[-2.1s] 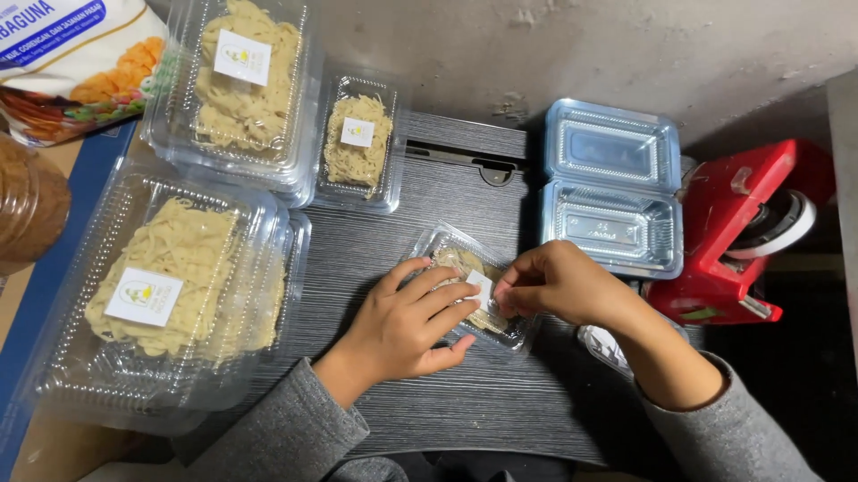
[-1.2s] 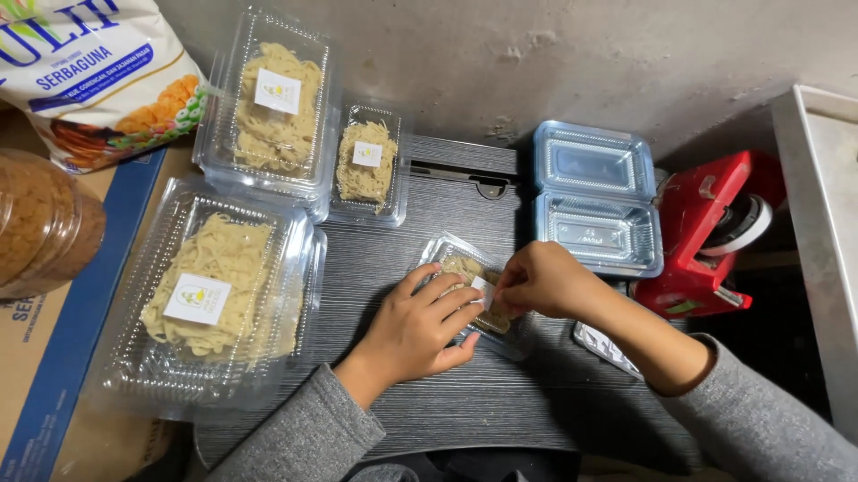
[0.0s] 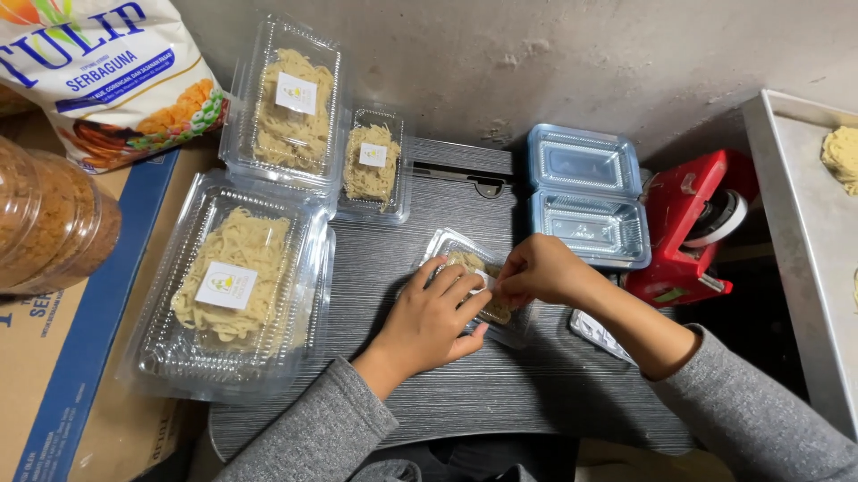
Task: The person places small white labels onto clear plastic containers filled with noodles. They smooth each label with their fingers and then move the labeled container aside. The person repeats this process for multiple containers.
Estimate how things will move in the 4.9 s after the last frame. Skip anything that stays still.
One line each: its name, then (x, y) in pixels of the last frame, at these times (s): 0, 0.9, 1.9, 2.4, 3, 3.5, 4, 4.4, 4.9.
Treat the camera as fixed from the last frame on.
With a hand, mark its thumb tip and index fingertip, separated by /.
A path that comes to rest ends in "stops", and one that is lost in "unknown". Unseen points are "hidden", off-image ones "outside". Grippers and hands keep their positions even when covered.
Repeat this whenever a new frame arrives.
right hand: (501, 291)/(499, 291) (495, 287)/(500, 290) (500, 286)/(501, 290) (493, 290)/(501, 288) (499, 288)/(506, 289) (495, 295)/(504, 286) (520, 297)/(507, 281) (521, 304)/(509, 274) (487, 337)/(499, 288)

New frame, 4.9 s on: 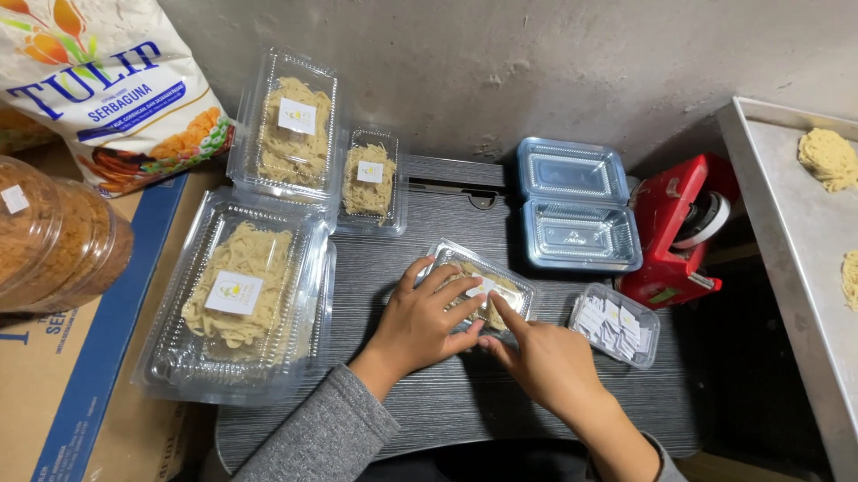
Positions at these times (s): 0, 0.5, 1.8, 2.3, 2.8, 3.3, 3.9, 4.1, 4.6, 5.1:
small white label: (481, 289) (482, 289) (482, 288) (484, 288) (487, 288) (485, 286) (494, 283) (502, 290) (503, 273) (504, 256)
left hand: (485, 321)/(484, 299) (482, 318)/(482, 300) (488, 298)/(466, 279) (497, 297)/(469, 289) (507, 302)/(474, 285) (506, 303)/(479, 284) (503, 288)/(495, 298) (509, 296)/(502, 296) (506, 298)/(506, 301) (503, 250)/(494, 237)
right hand: (486, 343)/(495, 295) (486, 341)/(498, 301) (564, 386)/(557, 360) (567, 391)/(560, 375) (565, 393)/(560, 378) (565, 393)/(560, 379) (566, 389)/(560, 378) (564, 383)/(558, 373) (506, 344)/(515, 307) (520, 264)/(515, 248)

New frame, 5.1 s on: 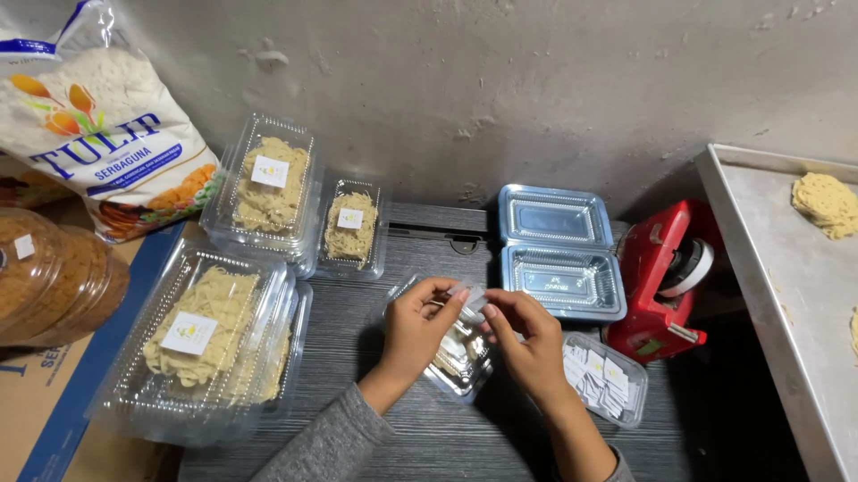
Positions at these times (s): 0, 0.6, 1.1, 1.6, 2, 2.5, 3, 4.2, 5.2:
small white label: (472, 300) (457, 309) (461, 313) (455, 313) (455, 313) (456, 313) (455, 313) (454, 313) (434, 320)
left hand: (470, 294)/(463, 280) (465, 307)/(463, 309) (464, 309)/(469, 309) (464, 309)/(462, 316) (464, 308)/(460, 319) (464, 308)/(454, 322) (463, 308)/(453, 323) (461, 307)/(455, 320) (449, 316)/(446, 317)
right hand: (487, 309)/(483, 292) (472, 322)/(473, 314) (478, 322)/(478, 314) (473, 324)/(473, 318) (475, 325)/(477, 322) (474, 326)/(474, 320) (471, 326)/(472, 319) (471, 327)/(470, 324) (501, 314)/(500, 305)

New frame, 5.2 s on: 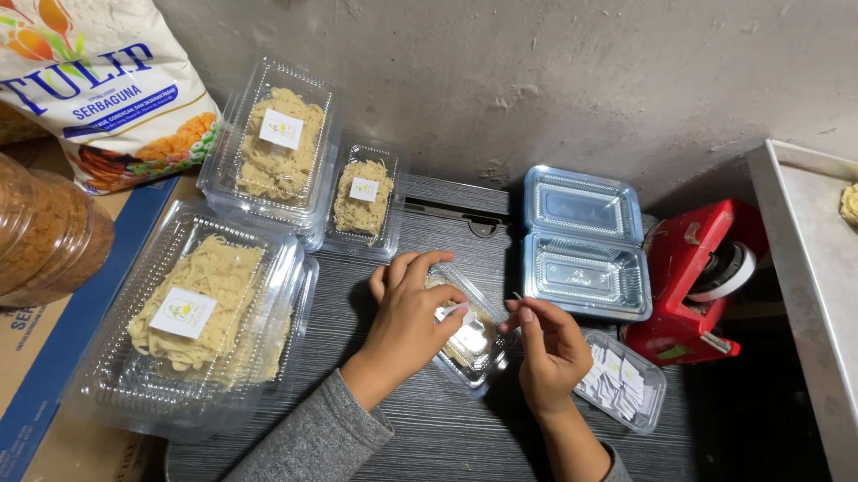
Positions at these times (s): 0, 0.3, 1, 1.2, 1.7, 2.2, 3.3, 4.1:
small white label: (449, 312) (449, 306) (456, 311) (460, 311) (461, 313) (456, 309) (465, 304) hidden
left hand: (466, 310)/(462, 309) (468, 310)/(467, 287) (480, 317)/(482, 286) (492, 306)/(489, 292) (477, 300)/(479, 307) (480, 295)/(466, 304) (478, 292)/(467, 287) (469, 298)/(474, 293)
right hand: (525, 313)/(525, 302) (519, 305)/(507, 299) (525, 309)/(512, 293) (514, 325)/(495, 290) (514, 332)/(487, 294) (520, 341)/(479, 295) (520, 368)/(480, 287) (553, 364)/(475, 286)

